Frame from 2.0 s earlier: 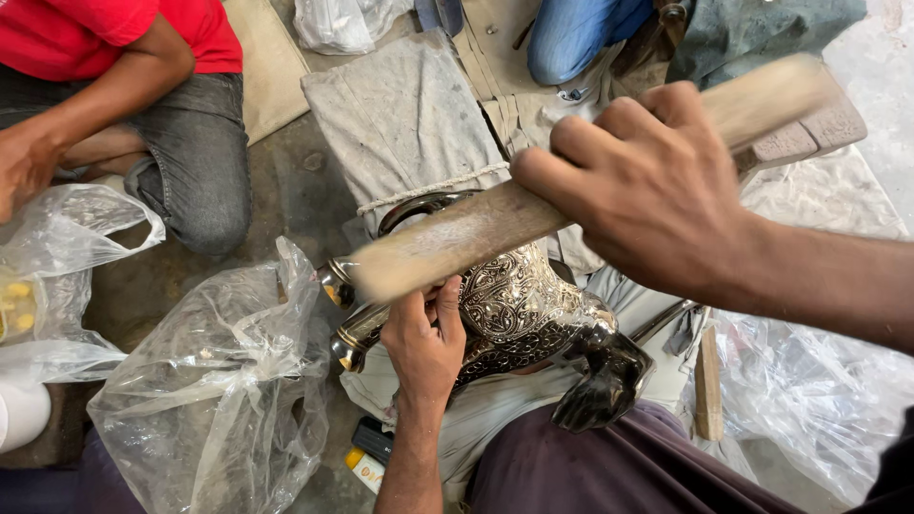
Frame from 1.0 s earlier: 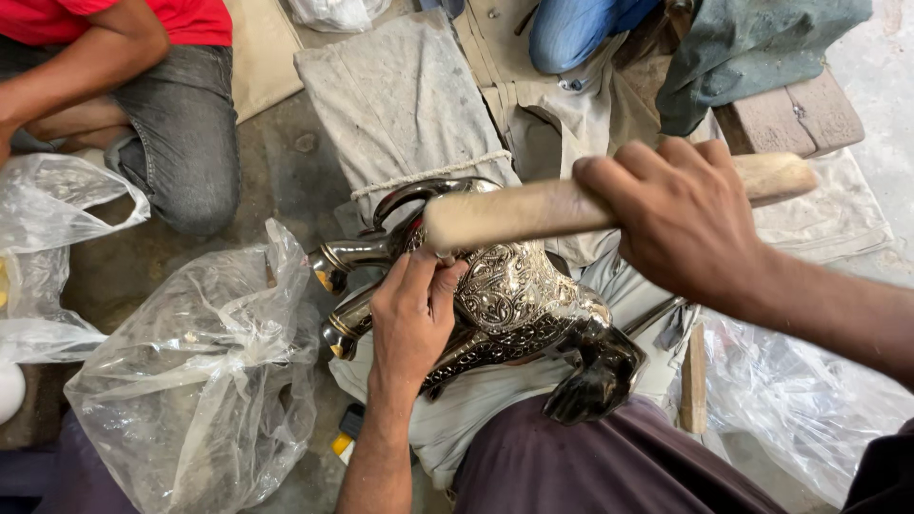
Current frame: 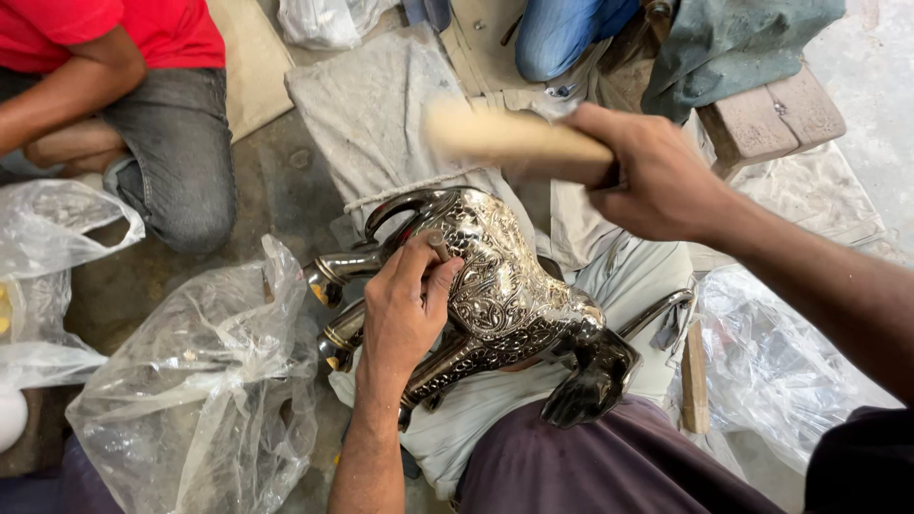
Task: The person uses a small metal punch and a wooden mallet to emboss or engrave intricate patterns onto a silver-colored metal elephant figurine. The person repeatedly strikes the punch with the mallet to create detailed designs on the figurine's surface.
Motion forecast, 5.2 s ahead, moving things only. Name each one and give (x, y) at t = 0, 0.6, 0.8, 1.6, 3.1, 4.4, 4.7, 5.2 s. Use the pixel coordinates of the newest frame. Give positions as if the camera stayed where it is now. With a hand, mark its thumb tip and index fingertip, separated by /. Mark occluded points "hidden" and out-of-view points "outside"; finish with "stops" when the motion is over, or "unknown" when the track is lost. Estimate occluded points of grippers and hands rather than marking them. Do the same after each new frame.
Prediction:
wooden mallet: (571, 154) (585, 133) (595, 132) (605, 158) (604, 170) (633, 155) (613, 198) (618, 200)
small metal punch: (440, 247) (446, 248) (448, 246) (456, 245) (463, 237) (473, 237) (477, 238) (479, 230)
left hand: (459, 260)/(444, 238) (462, 259)/(446, 235) (463, 260)/(449, 236) (463, 262)/(453, 228) (472, 252)/(464, 218) (478, 257)/(472, 222) (478, 256)/(474, 221) (478, 251)/(478, 215)
right hand: (599, 184)/(568, 149) (593, 188)/(594, 147) (596, 186)/(598, 142) (621, 207)/(617, 168) (614, 211)/(607, 174) (619, 209)/(627, 167) (626, 213)/(620, 178) (629, 215)/(620, 188)

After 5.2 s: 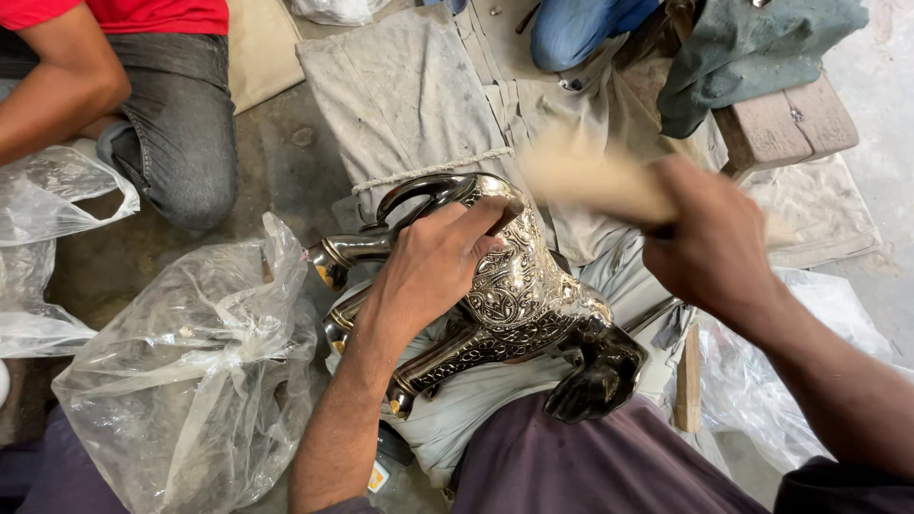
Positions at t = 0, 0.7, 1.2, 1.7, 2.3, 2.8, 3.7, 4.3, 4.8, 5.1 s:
wooden mallet: (643, 197) (641, 207) (647, 241) (665, 225) (648, 219) (630, 246) (680, 312) (685, 338) (669, 298) (683, 278)
small metal punch: (504, 217) (477, 273) (478, 272) (480, 272) (468, 262) (422, 310) (364, 372) (365, 366) (365, 377) (365, 388)
left hand: (501, 239)/(504, 201) (480, 282)/(478, 259) (479, 283)/(481, 260) (486, 283)/(482, 258) (479, 278)/(473, 263) (471, 279)/(471, 255) (381, 370)/(361, 364) (383, 359)/(366, 355) (384, 368)/(369, 364) (381, 377)/(368, 381)
right hand: (652, 213)/(647, 185) (628, 233)/(620, 175) (627, 227)/(618, 209) (645, 238)/(650, 196) (629, 211)/(624, 194) (640, 237)/(621, 206) (655, 310)/(646, 298) (657, 334)/(677, 330) (646, 300)/(651, 304) (658, 281)/(666, 281)

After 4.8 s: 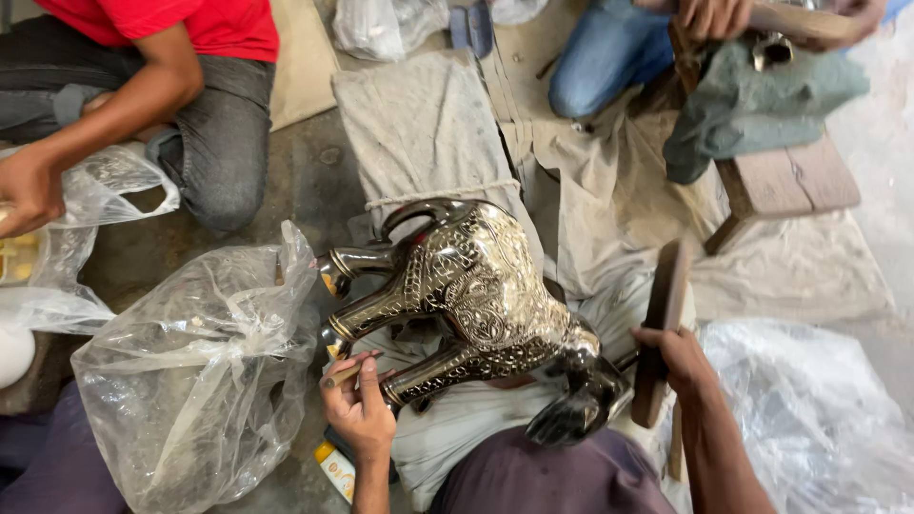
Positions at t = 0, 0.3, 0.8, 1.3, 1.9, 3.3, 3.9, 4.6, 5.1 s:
wooden mallet: (660, 334) (675, 315) (681, 291) (703, 292) (611, 228) (633, 203) (660, 166) (636, 187) (638, 229)
small metal punch: (348, 371) (347, 383) (347, 402) (388, 245) (470, 209) (477, 213) (479, 207) (479, 202) (457, 196)
left hand: (368, 364)/(355, 359) (364, 373)/(352, 376) (369, 389)/(339, 390) (425, 254)/(392, 225) (477, 235)/(473, 191) (480, 233)/(476, 201) (477, 232)/(477, 195) (480, 227)/(478, 191) (470, 221)/(461, 191)
right hand: (637, 334)/(642, 340) (648, 315)/(658, 317) (653, 292)/(670, 292) (674, 312)/(705, 295) (631, 233)/(604, 202) (651, 204)/(620, 174) (624, 211)/(640, 156) (650, 216)/(638, 161) (645, 226)/(608, 202)

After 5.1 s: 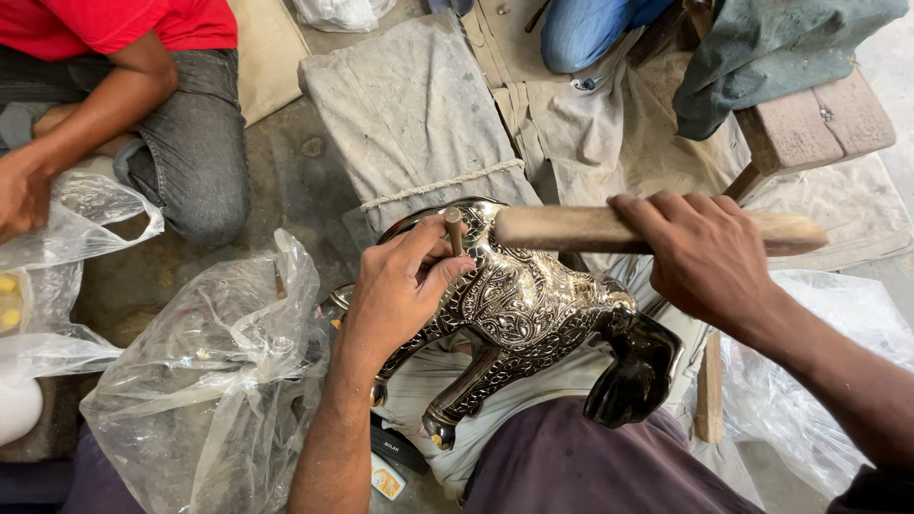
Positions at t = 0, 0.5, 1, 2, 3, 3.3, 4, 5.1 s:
wooden mallet: (657, 231) (606, 157) (639, 174) (635, 135) (640, 188) (646, 196) (655, 224) (678, 218)
small metal punch: (456, 233) (457, 237) (463, 243) (464, 239) (474, 244) (475, 250) (475, 257) (484, 253)
left hand: (473, 260)/(459, 226) (471, 263)/(458, 234) (483, 266)/(465, 238) (480, 265)/(463, 239) (484, 270)/(474, 227) (484, 272)/(471, 241) (483, 278)/(472, 245) (473, 277)/(482, 240)
right hand: (664, 227)/(621, 203) (635, 183)/(611, 123) (651, 188)/(613, 145) (622, 199)/(623, 135) (657, 194)/(621, 155) (663, 203)/(622, 168) (663, 217)/(635, 197) (648, 239)/(656, 202)

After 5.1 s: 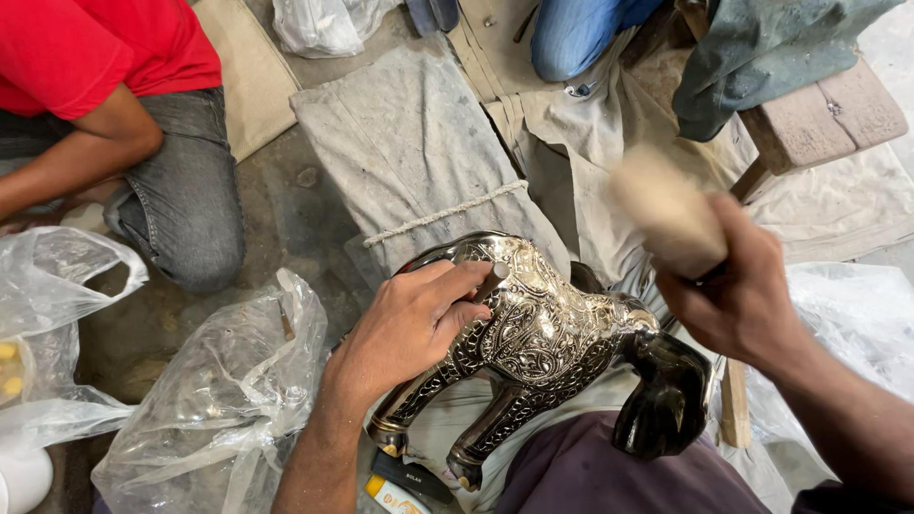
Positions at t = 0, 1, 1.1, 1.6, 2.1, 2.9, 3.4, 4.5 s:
wooden mallet: (685, 236) (646, 223) (657, 251) (497, 436) (451, 463) (456, 452) (446, 456) (611, 258)
small metal punch: (490, 283) (467, 281) (462, 279) (420, 475) (383, 499) (399, 489) (391, 513) (444, 300)
left hand: (481, 308)/(487, 270) (477, 307)/(465, 268) (472, 305)/(460, 269) (463, 483)/(484, 460) (408, 505)/(428, 493) (424, 497)/(443, 480) outside/(446, 506) (470, 312)/(448, 303)
right hand: (657, 258)/(662, 220) (677, 229)/(640, 189) (670, 248)/(629, 218) outside/(523, 455) outside/(448, 513) outside/(473, 462) outside/(492, 422) (652, 276)/(624, 232)

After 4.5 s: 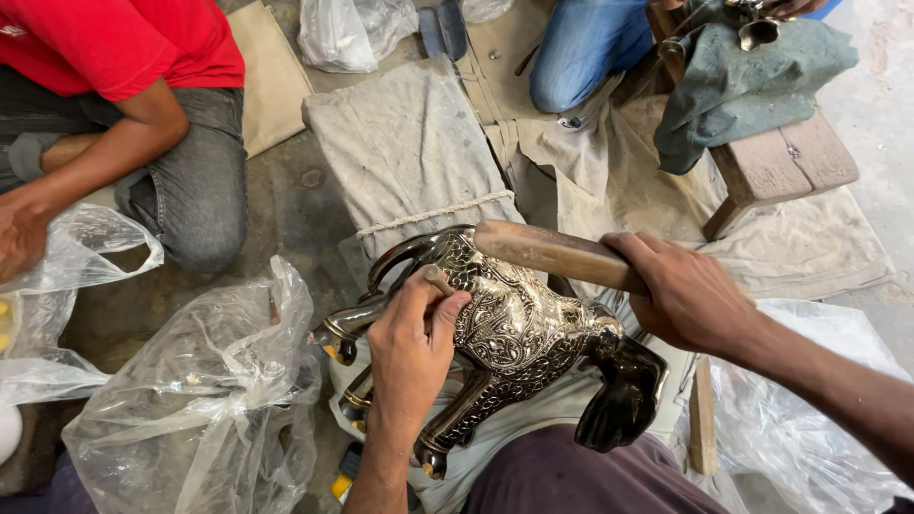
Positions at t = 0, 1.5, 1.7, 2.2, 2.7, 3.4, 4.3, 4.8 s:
wooden mallet: (600, 264) (571, 238) (609, 243) (623, 214) (598, 240) (530, 253) (529, 230) (564, 232)
small metal punch: (441, 283) (455, 280) (425, 296) (418, 314) (429, 322) (421, 312) (430, 310) (435, 313)
left hand: (464, 296)/(445, 287) (472, 294)/(458, 280) (452, 299)/(440, 291) (449, 313)/(426, 306) (447, 314)/(430, 311) (447, 312)/(425, 304) (452, 315)/(431, 302) (459, 315)/(439, 311)
right hand: (638, 282)/(612, 240) (604, 263)/(584, 222) (633, 253)/(622, 215) (589, 235)/(581, 204) (504, 250)/(496, 210) (562, 240)/(530, 228) (566, 259)/(536, 209) (585, 226)/(542, 205)

